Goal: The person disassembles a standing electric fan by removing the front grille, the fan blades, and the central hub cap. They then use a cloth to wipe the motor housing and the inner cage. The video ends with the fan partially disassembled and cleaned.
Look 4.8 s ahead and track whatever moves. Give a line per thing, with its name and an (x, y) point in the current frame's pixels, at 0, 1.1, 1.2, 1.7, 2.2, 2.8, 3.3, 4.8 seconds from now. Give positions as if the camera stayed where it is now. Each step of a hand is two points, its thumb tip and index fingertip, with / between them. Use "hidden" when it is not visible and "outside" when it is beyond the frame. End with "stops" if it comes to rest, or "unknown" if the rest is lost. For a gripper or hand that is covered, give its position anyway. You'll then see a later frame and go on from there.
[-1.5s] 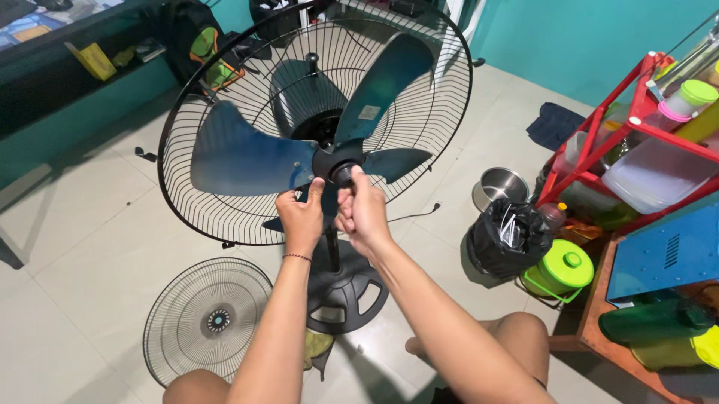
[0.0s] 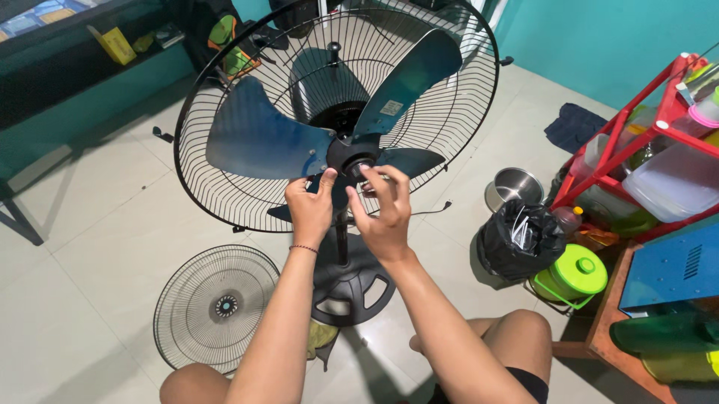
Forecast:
black hub cap nut: (358, 171) (356, 171) (356, 171) (358, 171) (356, 171) (355, 171) (355, 177) (188, 293)
left hand: (334, 168)/(326, 172) (330, 168)/(321, 172) (330, 168)/(322, 174) (331, 167)/(320, 171) (330, 167)/(319, 172) (328, 167)/(316, 173) (327, 167)/(316, 171) (181, 304)/(175, 302)
right hand: (352, 192)/(367, 174) (353, 186)/(364, 169) (351, 183)/(366, 168) (344, 186)/(366, 173) (359, 170)/(369, 185) (352, 171)/(364, 182) (365, 173)/(352, 190) (195, 298)/(197, 280)

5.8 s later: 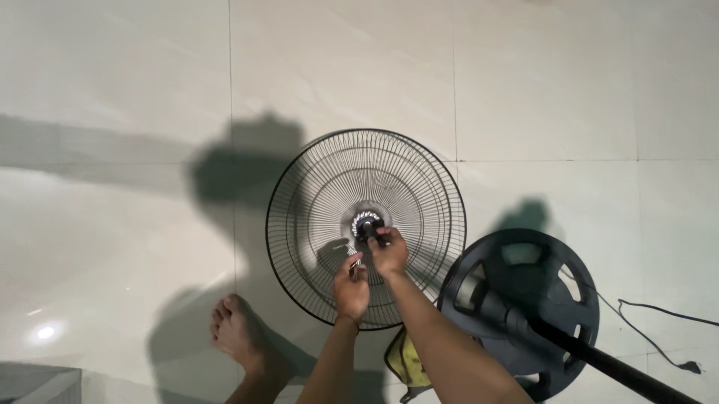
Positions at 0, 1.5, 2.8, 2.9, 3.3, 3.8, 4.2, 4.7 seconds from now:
blue four-blade fan propeller: (0, 0) (0, 0) outside outside outside outside outside outside
left hand: (360, 269)/(360, 256) outside outside outside outside outside outside outside
right hand: (371, 239)/(380, 233) outside outside outside outside outside outside unknown

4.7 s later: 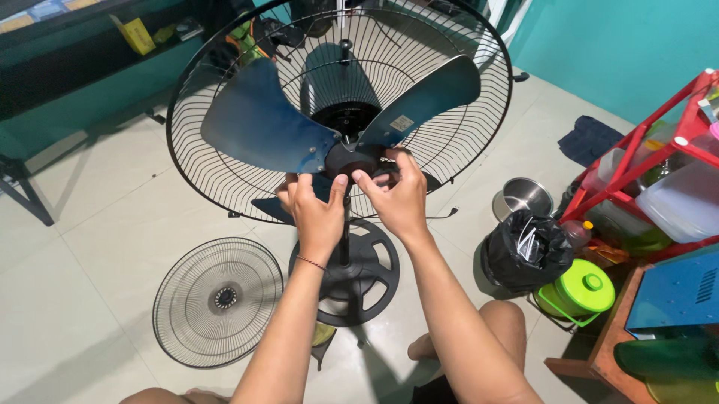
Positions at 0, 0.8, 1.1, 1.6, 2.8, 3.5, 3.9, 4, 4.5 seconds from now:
blue four-blade fan propeller: (351, 164) (351, 163) (351, 162) (356, 166) (271, 220) (151, 297) (189, 294) (192, 291) (220, 307)
left hand: (345, 178)/(316, 164) (344, 179)/(321, 169) (345, 178)/(324, 172) (348, 182)/(326, 181) (242, 256)/(218, 252) (94, 334)/(86, 344) (139, 306)/(131, 316) (142, 302)/(137, 311) (175, 310)/(172, 317)
right hand: (356, 172)/(381, 152) (363, 178)/(377, 156) (364, 176)/(375, 157) (365, 180)/(378, 157) (270, 246)/(285, 231) (119, 322)/(125, 300) (153, 298)/(155, 283) (161, 293)/(163, 278) (191, 301)/(194, 289)

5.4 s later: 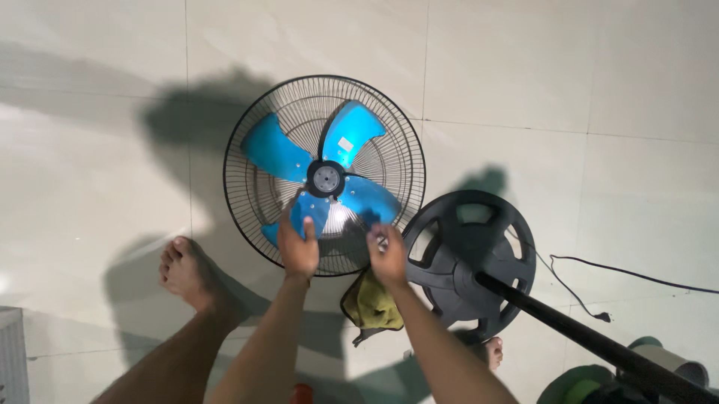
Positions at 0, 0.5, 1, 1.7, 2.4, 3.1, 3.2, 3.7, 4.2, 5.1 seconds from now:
yellow-green and grey cloth: (372, 305) (373, 295) (399, 327) outside outside hidden outside outside outside hidden
left hand: (309, 218)/(288, 205) (347, 279)/(337, 263) (412, 359)/(400, 322) outside unknown
right hand: (369, 237)/(374, 230) (367, 347)/(367, 328) (433, 402)/(439, 383) outside unknown

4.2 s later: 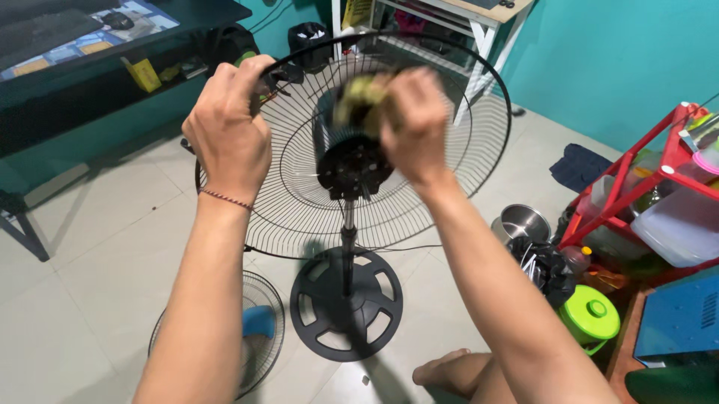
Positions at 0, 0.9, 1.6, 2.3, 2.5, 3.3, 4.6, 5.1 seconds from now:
yellow-green and grey cloth: (364, 104) (372, 75) (347, 104) (337, 124) (292, 88) (331, 145) (306, 183) (310, 189)
black standing fan with rear cage: (354, 165) (345, 164) (354, 166) (367, 160) (375, 160) (378, 155) (375, 159) (381, 161)
left hand: (246, 96)/(269, 62) (206, 132)/(205, 90) (216, 134)/(229, 131) (219, 136)/(236, 133) (221, 136)/(239, 133) (227, 134)/(243, 131) (236, 135)/(248, 132) (238, 143)/(246, 135)
right hand: (389, 99)/(386, 93) (372, 108)/(375, 85) (334, 124)/(311, 98) (320, 135)/(306, 99) (280, 109)/(273, 89) (313, 158)/(305, 127) (275, 202)/(286, 181) (298, 196)/(311, 173)

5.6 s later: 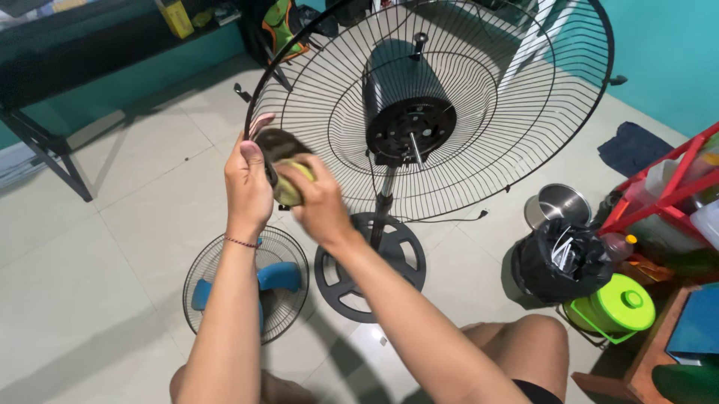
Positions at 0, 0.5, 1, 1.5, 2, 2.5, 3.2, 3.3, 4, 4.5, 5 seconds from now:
yellow-green and grey cloth: (285, 166) (302, 168) (372, 157) (320, 181) (301, 210) (317, 209) (355, 193) (376, 170) (334, 198) (375, 169) (371, 174)
black standing fan with rear cage: (412, 129) (409, 121) (407, 119) (401, 129) (393, 130) (398, 125) (400, 119) (400, 118) (399, 120) (384, 116) (380, 116)
left hand: (247, 136)/(269, 118) (246, 132)/(271, 114) (240, 135)/(268, 120) (238, 139)/(268, 122) (227, 135)/(258, 119) (228, 134)/(258, 119) (228, 132)/(260, 116) (229, 132)/(260, 117) (233, 144)/(250, 118) (326, 212)/(308, 206) (347, 216)/(334, 208)
right hand: (297, 197)/(285, 166) (319, 197)/(302, 164) (366, 168)/(372, 147) (334, 198)/(327, 176) (322, 230)/(305, 202) (341, 225)/(324, 202) (370, 200)/(365, 176) (374, 184)/(380, 164) (357, 207)/(348, 182) (378, 182)/(387, 161) (377, 189)/(383, 165)

